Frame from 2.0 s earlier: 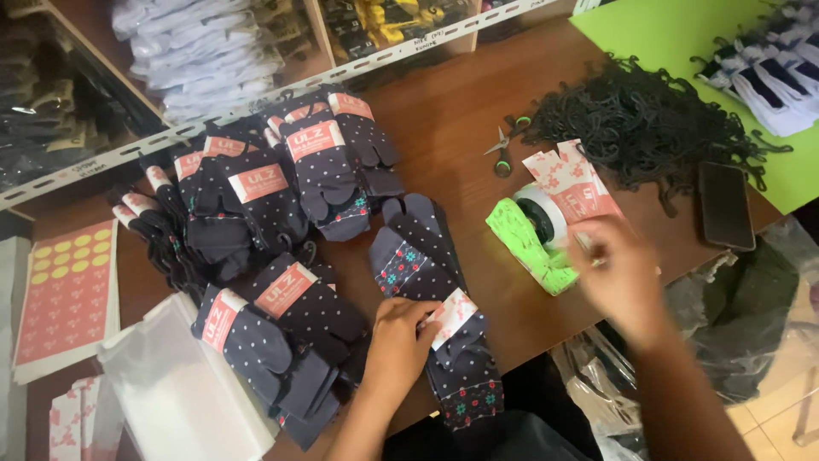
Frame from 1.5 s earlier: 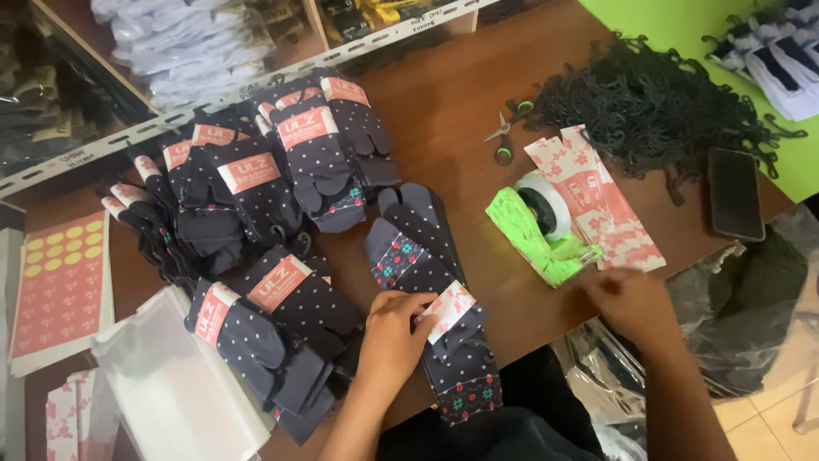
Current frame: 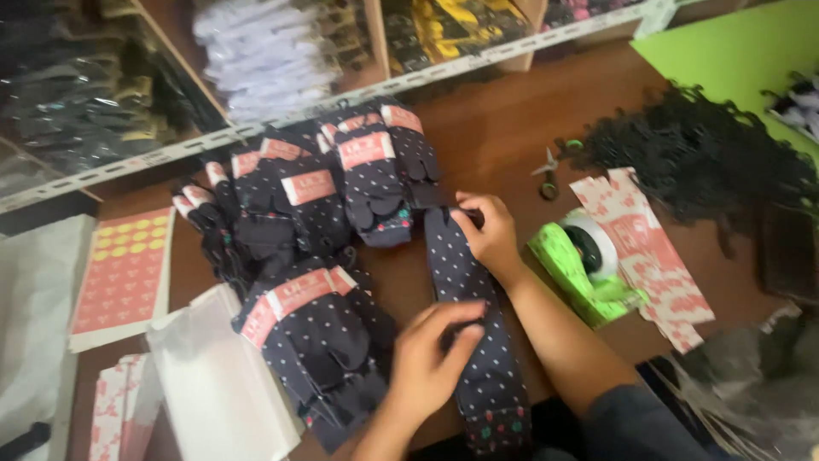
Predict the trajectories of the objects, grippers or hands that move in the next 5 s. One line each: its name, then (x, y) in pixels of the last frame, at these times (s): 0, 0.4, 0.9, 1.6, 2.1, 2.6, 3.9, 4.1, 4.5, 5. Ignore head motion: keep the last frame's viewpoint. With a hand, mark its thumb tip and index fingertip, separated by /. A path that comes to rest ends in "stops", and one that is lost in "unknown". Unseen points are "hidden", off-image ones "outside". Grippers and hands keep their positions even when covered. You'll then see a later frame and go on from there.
navy polka-dot sock pair: (480, 320) (480, 348) (479, 359) (485, 357) (491, 366) (490, 372) (487, 360) (493, 371) (485, 361) (483, 362)
black plastic hook: hidden hidden hidden hidden (435, 315) (451, 329) (465, 319) (465, 319) (465, 315) (470, 305)
left hand: (459, 319)/(476, 309) (462, 319)/(474, 326) (473, 348)/(474, 329) (483, 354)/(472, 335) (488, 366)/(482, 340) (486, 369)/(481, 342) (491, 374)/(443, 321) (491, 374)/(487, 346) (488, 376)/(483, 344) (494, 410)/(499, 391)
right hand: (456, 212)/(463, 208) (496, 432)/(513, 419) (691, 222)/(687, 202) (649, 156)/(659, 154) (444, 309)/(431, 304) (455, 303)/(437, 314) (495, 321)/(482, 316) (463, 292)/(450, 288) (481, 293)/(465, 310) (486, 285)/(471, 294)

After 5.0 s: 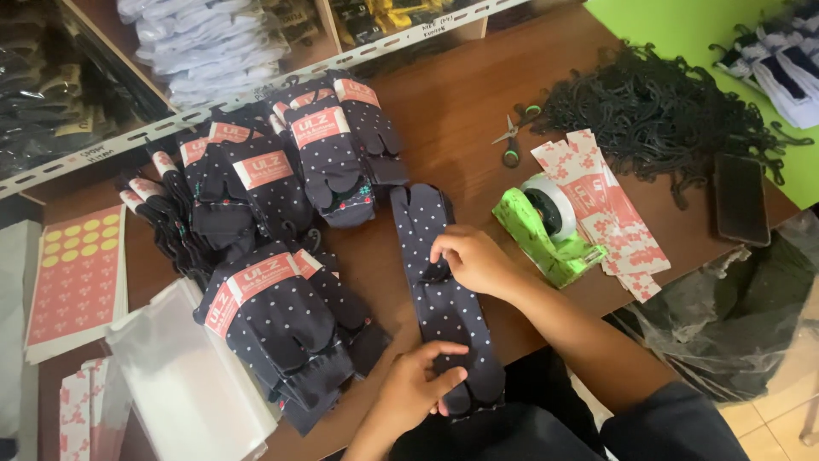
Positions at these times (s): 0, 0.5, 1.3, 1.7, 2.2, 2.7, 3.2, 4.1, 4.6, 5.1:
navy polka-dot sock pair: (452, 327) (453, 321) (458, 326) (458, 326) (458, 326) (463, 337) (475, 297) (434, 286) stops
pink paper label band: hidden hidden (593, 199) (598, 206) (591, 180) (453, 312) stops
black plastic hook: (435, 273) (434, 272) hidden hidden hidden hidden (501, 330) hidden hidden hidden
left hand: (464, 371)/(469, 353) (465, 390)/(472, 365) (433, 324)/(398, 274) (426, 330)/(399, 284) (374, 337)/(354, 297) (432, 313)/(409, 278) (417, 307)/(428, 288) (442, 313)/(444, 298) stops
right hand: (451, 252)/(436, 262) (450, 251)/(435, 258) (604, 225)/(611, 231) (630, 229)/(614, 220) (600, 229)/(593, 222) (476, 300)/(462, 278) (487, 281)/(504, 271) (466, 325)/(474, 294) (589, 251)/(587, 246) (508, 305)/(482, 293)

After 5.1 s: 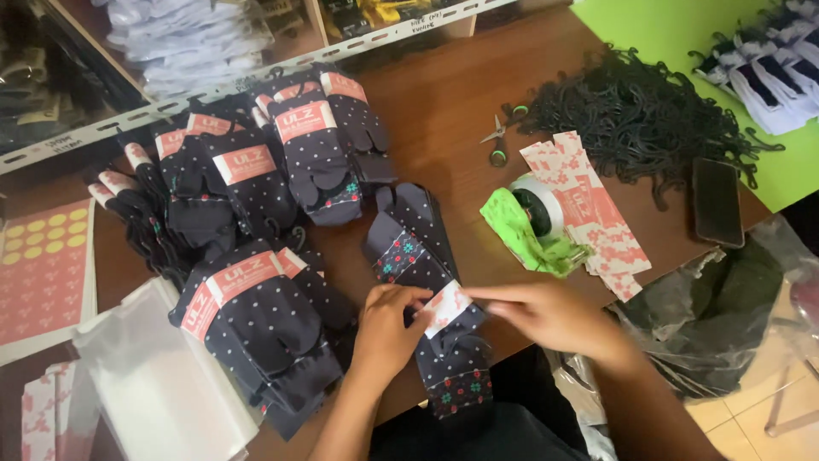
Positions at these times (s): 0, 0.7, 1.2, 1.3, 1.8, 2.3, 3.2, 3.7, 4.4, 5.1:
navy polka-dot sock pair: (425, 284) (258, 351) (268, 329) stops
navy polka-dot sock pair: (454, 378) (454, 378) (439, 290) (438, 263) (444, 323) (449, 324) (447, 330) (445, 333) (449, 324) (448, 338)
pink paper label band: (445, 307) (227, 326) (234, 275) stops
pink paper label band: hidden hidden hidden hidden hidden hidden hidden hidden (591, 167) (441, 306)
black plastic hook: hidden hidden hidden hidden hidden (686, 181) (419, 279) (429, 271) hidden hidden
left hand: (427, 315)/(430, 296) (234, 334)/(188, 314) (415, 292)/(440, 273) (395, 262)/(454, 274) (439, 307)/(442, 290) (446, 313)/(426, 296) (444, 321)/(438, 291) (440, 331)/(432, 294) (413, 320)/(380, 276) (414, 309)/(402, 283)
right hand: (498, 305)/(472, 293) (433, 232)/(434, 219) (431, 186)/(420, 177) (446, 207)/(436, 201) (627, 224)/(626, 217) (677, 191)/(679, 183) (417, 270)/(419, 273) (481, 239)/(458, 224) (613, 224)/(605, 215) (460, 302)/(466, 282)

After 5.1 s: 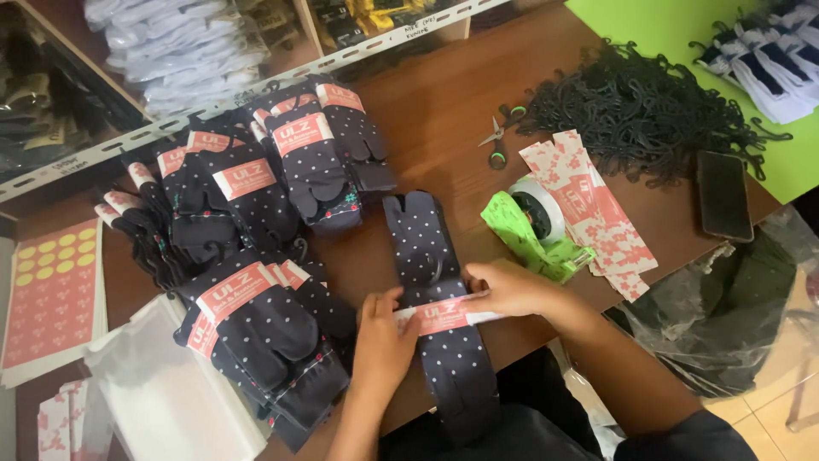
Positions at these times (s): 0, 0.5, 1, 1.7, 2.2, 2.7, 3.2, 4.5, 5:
navy polka-dot sock pair: (450, 346) (433, 292) (429, 285) (431, 292) (431, 288) (431, 288) (256, 360) (263, 335) (263, 335)
navy polka-dot sock pair: hidden (462, 384) (462, 384) (462, 384) (462, 384) (462, 384) (439, 307) (452, 317) (454, 318)
pink paper label band: (443, 314) (447, 319) (452, 325) (452, 317) (455, 313) (455, 315) (226, 308) (227, 283) (227, 283)
left hand: (415, 318)/(402, 292) (438, 340)/(440, 324) (432, 326)/(435, 326) (433, 316)/(440, 308) (432, 319)/(441, 307) (424, 342)/(438, 292) (167, 342)/(122, 330) (429, 325)/(428, 309) (441, 316)/(437, 310)
right hand: (461, 309)/(467, 288) (485, 299)/(468, 293) (459, 335)/(452, 316) (576, 247)/(574, 246) (506, 320)/(490, 314) (475, 268)/(481, 260) (422, 199)/(421, 192) (621, 164)/(618, 164) (655, 155)/(655, 158)

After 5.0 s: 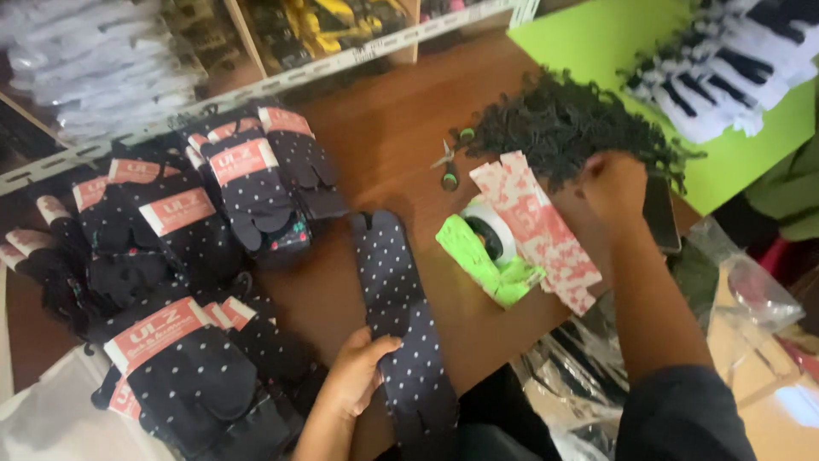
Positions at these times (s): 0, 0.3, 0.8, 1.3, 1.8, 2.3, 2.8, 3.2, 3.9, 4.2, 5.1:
navy polka-dot sock pair: (409, 352) (406, 354) (391, 365) (397, 360) (397, 360) (397, 360) (413, 366) (394, 317) (401, 331) (401, 330) (394, 324)
pink paper label band: hidden hidden hidden (525, 217) (530, 221) (402, 334) (413, 351) (417, 356) (423, 363) stops
black plastic hook: (582, 187) (520, 226) (392, 305) hidden hidden hidden hidden hidden hidden hidden hidden
left hand: (398, 347)/(394, 340) (406, 359)/(372, 334) (404, 367)/(397, 338) (449, 357)/(412, 304) (361, 361)/(333, 315) (371, 346)/(370, 325) (388, 346)/(371, 320) (398, 377)/(403, 376) (406, 360)/(411, 350) stops
right hand: (590, 178)/(590, 181) (431, 239)/(424, 242) (409, 284)/(394, 301) (520, 242)/(552, 251) (560, 237)/(542, 224) (426, 322)/(413, 305) (430, 340)/(437, 322) (445, 348)/(436, 341) (428, 382)/(435, 347) (499, 302)/(511, 282) (427, 359)/(422, 331)

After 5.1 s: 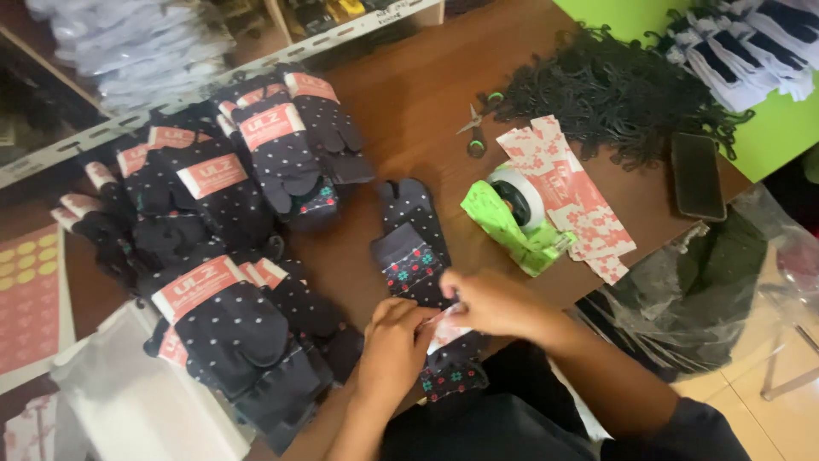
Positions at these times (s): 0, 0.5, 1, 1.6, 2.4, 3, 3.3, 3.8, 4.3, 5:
navy polka-dot sock pair: (422, 288) (428, 300) (208, 286) stops
navy polka-dot sock pair: (452, 378) (452, 378) (435, 296) (442, 322) (439, 313) (429, 332) (415, 340) (415, 337) (427, 325) (427, 325)
pink paper label band: (447, 328) (428, 277) (153, 257) stops
pink paper label band: hidden hidden hidden hidden hidden hidden hidden hidden (558, 183) (418, 304)
black plastic hook: hidden hidden hidden hidden (600, 147) (378, 264) (369, 279) (406, 270) hidden hidden
left hand: (437, 326)/(438, 315) (401, 328)/(398, 294) (260, 349)/(286, 332) (441, 320)/(439, 299) (417, 322)/(410, 295) (429, 338)/(419, 297) (428, 338)/(412, 295) (424, 339)/(407, 290) (482, 327)/(440, 273) (406, 336)/(410, 319)
right hand: (455, 323)/(450, 296) (441, 231)/(436, 219) (416, 183)/(409, 176) (489, 388)/(490, 398) (612, 133)/(622, 136) (379, 266)/(379, 257) (370, 287)/(365, 280) (416, 251)/(406, 265) (558, 216)/(579, 221) (449, 290)/(432, 274)

